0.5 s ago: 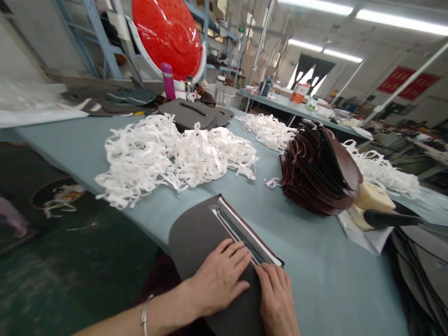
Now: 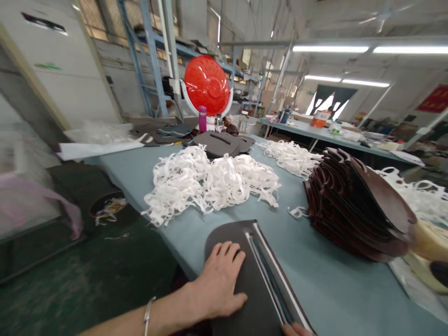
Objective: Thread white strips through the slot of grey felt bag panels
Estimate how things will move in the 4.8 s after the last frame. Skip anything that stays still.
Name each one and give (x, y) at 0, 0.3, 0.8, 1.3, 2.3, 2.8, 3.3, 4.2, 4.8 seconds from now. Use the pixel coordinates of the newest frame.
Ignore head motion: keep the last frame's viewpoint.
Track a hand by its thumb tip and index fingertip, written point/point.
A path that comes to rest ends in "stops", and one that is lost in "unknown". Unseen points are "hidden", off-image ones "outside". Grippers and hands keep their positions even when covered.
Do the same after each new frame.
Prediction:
slotted grey and brown bag panel: (252, 280) (278, 268) (264, 271) stops
narrow white strip: hidden hidden hidden (253, 253) (273, 257) (267, 279) (248, 291) (249, 288) (250, 287)
left hand: (247, 295)/(247, 256) (262, 252)/(272, 252) (196, 213)/(205, 200) (198, 217)/(205, 206) (243, 229)/(247, 235) (274, 280)/(273, 274) (221, 257)/(218, 261) (217, 249)/(218, 252) (217, 285)/(234, 268)

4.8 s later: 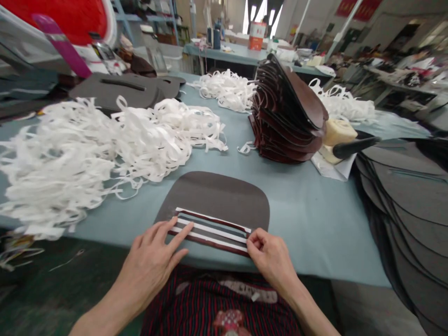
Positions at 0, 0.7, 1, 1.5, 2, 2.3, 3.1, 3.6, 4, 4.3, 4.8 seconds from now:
narrow white strip: (212, 230) (211, 231) (211, 222) (209, 219) (205, 220) (202, 219) (210, 223) (211, 227) (202, 227) (210, 230) (211, 231)
left hand: (180, 246)/(192, 224) (209, 257)/(213, 230) (209, 249)/(211, 221) (182, 222)/(187, 208) (181, 224)/(183, 211) (181, 224)/(183, 212) (180, 225)/(180, 211) (181, 223)/(186, 207) (178, 223)/(186, 208) (177, 224)/(188, 213) (179, 223)/(187, 213)
right hand: (252, 242)/(250, 249) (253, 240)/(251, 241) (242, 239)/(234, 239) (236, 224)/(235, 230) (227, 220)/(227, 224) (223, 216)/(222, 221) (196, 208)/(190, 206) (197, 221)/(193, 219) (221, 235)/(214, 228) (193, 221)/(187, 217) (194, 226)/(189, 220)

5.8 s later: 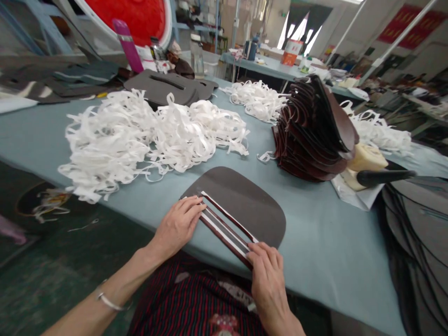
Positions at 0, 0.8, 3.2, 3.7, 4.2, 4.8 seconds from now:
slotted grey and brown bag panel: (237, 211) (235, 212) (308, 180) (337, 113) (325, 107) (333, 116)
left hand: (200, 215)/(207, 207) (203, 227)/(215, 217) (297, 150)/(291, 158) (341, 83)/(329, 79) (310, 66)/(298, 84) (268, 164)/(272, 161)
right hand: (256, 263)/(247, 257) (254, 261)/(242, 247) unknown

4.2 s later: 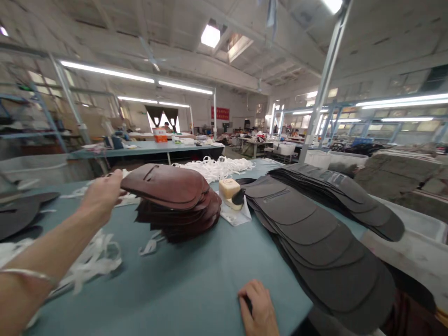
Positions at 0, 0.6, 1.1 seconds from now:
slotted grey and brown bag panel: (167, 184) (178, 186) (178, 186)
crumpled white strip scrap: (150, 245) (155, 241) outside
left hand: (117, 176)/(124, 184) (152, 255)/(157, 246) (157, 250)/(157, 239)
right hand: (245, 298)/(241, 302) (219, 240)/(220, 238) (218, 235)/(219, 236)

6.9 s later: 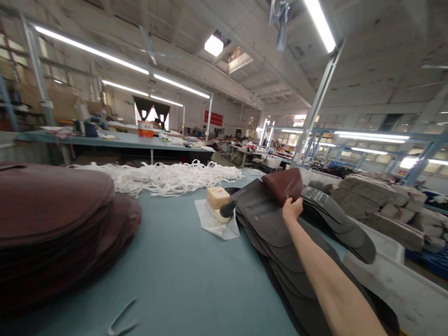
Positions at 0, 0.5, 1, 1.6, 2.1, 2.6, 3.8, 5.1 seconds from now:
crumpled white strip scrap: hidden outside outside outside (110, 322) (170, 273) (173, 270) (173, 270)
slotted grey and brown bag panel: (283, 185) (252, 269) outside outside outside hidden hidden hidden
wide white strip: hidden hidden hidden hidden hidden hidden (51, 335) outside
right hand: (284, 194)/(290, 193) (246, 292)/(247, 277) unknown

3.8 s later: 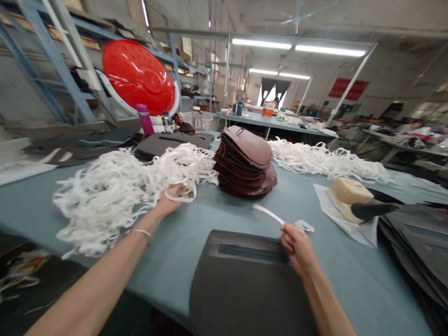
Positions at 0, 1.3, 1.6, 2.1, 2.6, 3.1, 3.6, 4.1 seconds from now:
slotted grey and brown bag panel: (249, 289) (249, 289) (249, 289) (249, 289) (272, 311) (233, 296) (219, 314) (207, 334)
wide white strip: (270, 214) (260, 268) (262, 267) (258, 265) (262, 266) (251, 260) (256, 270) (244, 265)
right hand: (280, 225)/(275, 235) (301, 287)/(304, 301) (304, 284)/(303, 296) (306, 284)/(305, 296) (297, 286)/(290, 277) (242, 249)/(247, 252) (244, 263)/(234, 256) (264, 270)/(256, 264)

